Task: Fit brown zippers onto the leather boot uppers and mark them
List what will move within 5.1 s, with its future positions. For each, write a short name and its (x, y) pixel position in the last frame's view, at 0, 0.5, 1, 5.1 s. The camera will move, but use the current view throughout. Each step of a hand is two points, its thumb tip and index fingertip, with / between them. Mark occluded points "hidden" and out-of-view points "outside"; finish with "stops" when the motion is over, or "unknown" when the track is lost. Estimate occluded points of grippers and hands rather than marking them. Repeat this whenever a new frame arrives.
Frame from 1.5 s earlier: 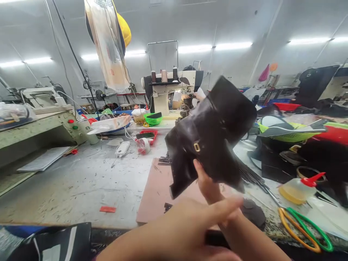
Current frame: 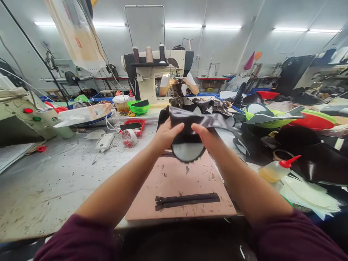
brown leather boot upper with gold buckle: (193, 130) (185, 166) (185, 169) (182, 171)
left hand: (186, 124)/(186, 115) (165, 184)/(163, 192) (159, 200)/(167, 200) (188, 229)/(188, 205)

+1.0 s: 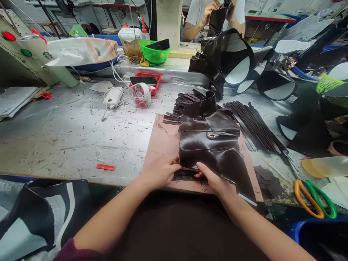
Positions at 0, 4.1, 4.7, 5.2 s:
brown leather boot upper with gold buckle: (209, 141) (203, 143) (202, 140) (202, 139)
brown zipper: (188, 176) (206, 176) (211, 174) (192, 170)
left hand: (173, 169)/(181, 169) (201, 199)/(205, 178) (205, 196)/(209, 181) (215, 197)/(220, 181)

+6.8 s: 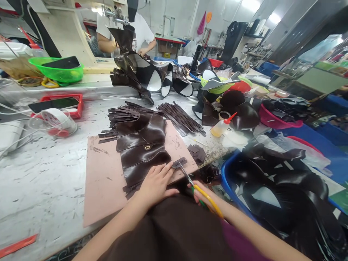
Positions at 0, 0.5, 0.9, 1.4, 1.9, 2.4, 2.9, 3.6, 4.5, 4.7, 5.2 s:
brown leather boot upper with gold buckle: (142, 150) (142, 151) (142, 148) (143, 148) (145, 149) (146, 148) (147, 149) (150, 150) (175, 167) (146, 183) (154, 176)
brown zipper: (154, 176) (151, 177) (146, 180) (148, 179) (149, 181) (143, 184) (144, 184) (156, 182) (139, 145) (136, 155) (138, 160)
scissors with yellow and green handles: (197, 188) (188, 185) (212, 170) (216, 141) (222, 150) stops
left hand: (179, 190)/(174, 169) (177, 191)/(173, 170) (177, 189)/(173, 170) (175, 191)/(176, 170) (174, 184)/(173, 167) (174, 172)/(172, 170) (177, 173)/(174, 175) (140, 173)/(135, 174) (99, 155)/(106, 155) (120, 157)/(121, 154) (122, 167)/(124, 166)
right hand: (192, 191)/(188, 188) (182, 186)/(181, 187) (206, 169)/(206, 165) (212, 146)/(212, 142) (202, 150)/(199, 150) (180, 169)/(176, 171) (179, 172)/(179, 173) (190, 169)/(189, 174) (187, 138)/(176, 133) (163, 189)/(150, 184) (183, 189)/(170, 182)

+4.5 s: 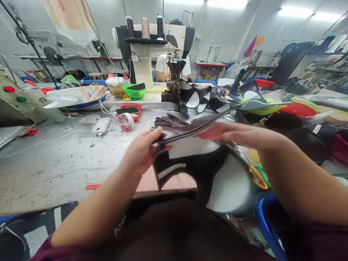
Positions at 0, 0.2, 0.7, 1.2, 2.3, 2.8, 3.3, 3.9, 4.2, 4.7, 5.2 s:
brown leather boot upper with gold buckle: (204, 156) (177, 170) (182, 170) (180, 174) (181, 173) (180, 172) (180, 171) (180, 171) (181, 171) stops
brown zipper: (182, 136) (172, 149) (172, 154) (177, 163) (165, 180) stops
left hand: (162, 134)/(164, 136) (162, 148)/(162, 146) (160, 156)/(161, 156) (165, 159)/(165, 161) (157, 185)/(159, 191) (161, 184)/(161, 191) (157, 188)/(159, 192) (159, 186)/(160, 185) (160, 182)/(161, 184) (156, 187)/(159, 186) (154, 191)/(158, 188)
right hand: (217, 139)/(208, 135) (190, 175)/(180, 170) (206, 189)/(194, 180) (203, 193)/(192, 181) (167, 183)/(172, 188) (168, 182)/(174, 189) (168, 183)/(174, 189) (168, 187)/(174, 192) (169, 185)/(174, 191) (167, 185)/(174, 189) (166, 183)/(172, 186)

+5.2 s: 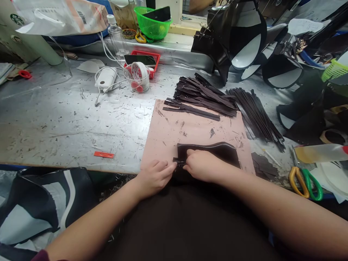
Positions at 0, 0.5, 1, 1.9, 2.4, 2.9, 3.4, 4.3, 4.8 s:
brown zipper: (181, 163) (181, 162) (188, 162) (197, 162) (197, 161) (197, 162) (200, 161) (198, 161) (195, 161)
left hand: (168, 173)/(173, 170) (176, 177)/(179, 175) (178, 178)/(185, 170) (185, 182)/(190, 173) (187, 179)/(189, 174) (195, 178)/(198, 170) (200, 176)/(207, 169) (205, 179)/(211, 174) (212, 177)/(214, 174)
right hand: (183, 166)/(189, 168) (184, 166)/(188, 168) (195, 165)/(198, 166) (206, 166)/(212, 169) (205, 165)/(208, 168) (205, 163)/(207, 164) (221, 167)/(223, 169) (233, 167)/(237, 174) (232, 167)/(231, 171)

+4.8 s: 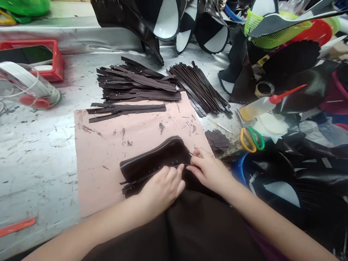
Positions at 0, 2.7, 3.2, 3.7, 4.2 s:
brown leather boot upper with gold buckle: (162, 164) (169, 177) (165, 173) stops
brown zipper: (152, 176) (155, 179) (147, 183) stops
thin white and yellow marking pen: (220, 125) (226, 117) (172, 179) stops
left hand: (174, 187)/(176, 181) (147, 202)/(160, 186) (151, 202)/(160, 185) stops
right hand: (190, 166)/(191, 168) (223, 123)/(227, 125) (158, 182)/(157, 184) (156, 183)/(156, 185) (156, 183)/(157, 188)

